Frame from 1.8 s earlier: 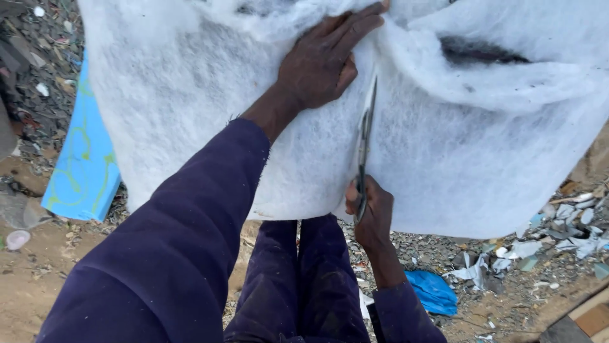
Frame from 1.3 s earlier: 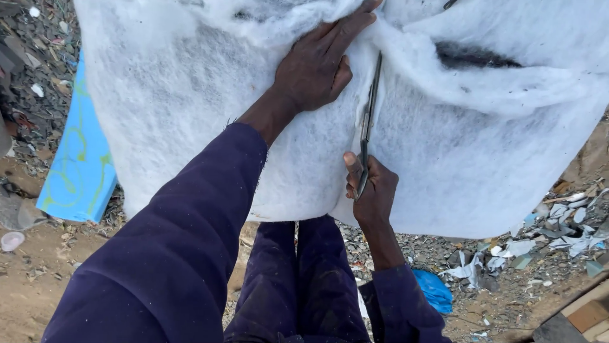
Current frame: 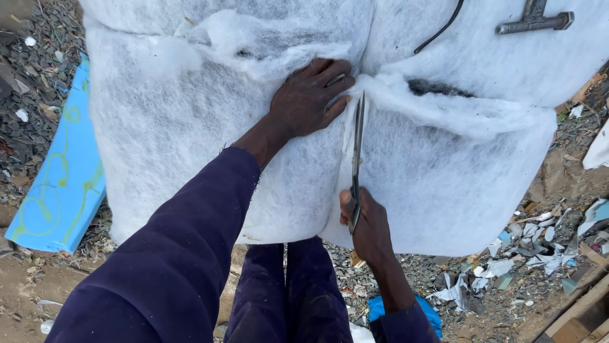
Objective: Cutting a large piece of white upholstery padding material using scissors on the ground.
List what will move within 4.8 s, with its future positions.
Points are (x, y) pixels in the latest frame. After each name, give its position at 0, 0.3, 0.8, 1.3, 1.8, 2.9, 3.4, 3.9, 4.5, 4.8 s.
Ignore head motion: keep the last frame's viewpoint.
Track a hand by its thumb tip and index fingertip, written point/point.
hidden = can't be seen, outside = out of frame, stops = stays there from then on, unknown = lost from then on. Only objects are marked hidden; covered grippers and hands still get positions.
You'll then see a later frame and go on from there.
large metal scissors: (356, 167) (361, 125) (361, 121) (362, 120) (368, 174) (352, 223) (355, 217) (363, 190) (365, 125) (365, 121)
left hand: (349, 97)/(352, 82) (345, 96)/(352, 88) (341, 97)/(344, 89) (337, 99)/(348, 80) (337, 104)/(355, 93) (329, 107)/(342, 89) (330, 108)/(342, 88) (338, 97)/(344, 86) (354, 64)/(344, 63) (345, 52)/(337, 53)
right hand: (346, 193)/(346, 211) (349, 140)/(354, 169) (355, 135)/(351, 170) (362, 137)/(355, 168) (375, 195)/(354, 217) (348, 246)/(343, 264) (351, 244)/(348, 262) (357, 212)/(356, 242) (360, 149)/(349, 174) (356, 145)/(350, 166)

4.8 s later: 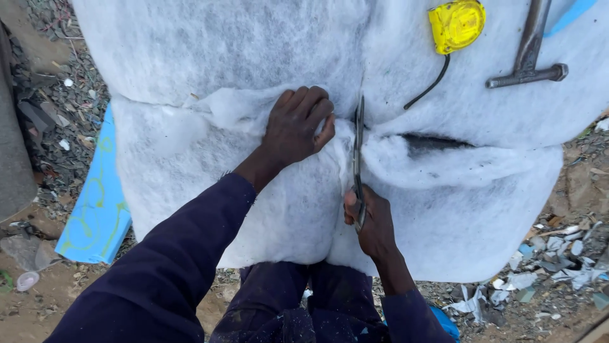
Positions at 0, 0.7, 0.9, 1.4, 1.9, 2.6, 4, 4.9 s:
large metal scissors: (358, 167) (373, 194) (358, 206) (357, 178) (355, 154) (365, 134) (397, 147) (357, 144)
left hand: (333, 112)/(326, 113) (349, 110)/(352, 82) (342, 100)/(346, 94) (345, 105)/(344, 95) (345, 106)/(346, 96) (345, 102)/(348, 96) (331, 91)/(325, 91) (330, 93)/(322, 94)
right hand: (348, 191)/(344, 208) (366, 234)/(350, 232) (354, 242)/(344, 248) (346, 190)/(343, 206) (346, 182)/(342, 194) (348, 147)/(350, 175) (398, 170)/(386, 195) (338, 169)/(341, 196)

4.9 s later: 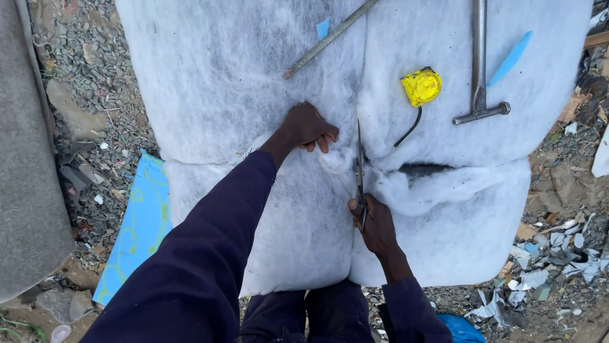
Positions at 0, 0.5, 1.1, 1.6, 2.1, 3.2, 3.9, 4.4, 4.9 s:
large metal scissors: (361, 176) (363, 156) (392, 178) (377, 205) (365, 156) (368, 130) (367, 120) (367, 94) (370, 93)
left hand: (335, 141)/(329, 142) (339, 139)/(333, 141) (337, 141)/(331, 142) (350, 152)/(332, 148) (347, 148)/(331, 146) (352, 129)/(355, 135) (340, 121)/(332, 132) (342, 121)/(332, 127) (342, 122)/(334, 127)
right hand: (348, 197)/(353, 218) (345, 168)/(359, 189) (415, 190)/(391, 213) (375, 230)/(374, 248) (357, 179)/(356, 195) (362, 153)/(356, 173) (355, 135)/(360, 160) (361, 108)/(357, 137) (367, 110)/(359, 138)

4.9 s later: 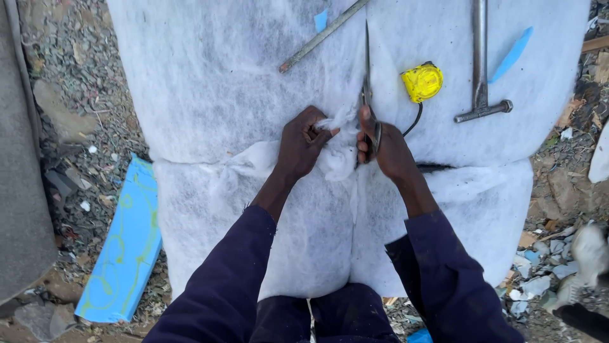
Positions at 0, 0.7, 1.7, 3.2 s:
large metal scissors: (367, 95) (369, 122) (365, 120) (365, 114)
long thin flat metal bar: (333, 27) (349, 16) (304, 15) (304, 15)
left hand: (339, 125)/(331, 130) (309, 53)/(296, 33) (345, 89)/(325, 64) (337, 94)/(323, 53)
right hand: (365, 112)/(357, 142) (353, 121)/(369, 147) (350, 122)/(354, 145) (342, 126)/(361, 141)

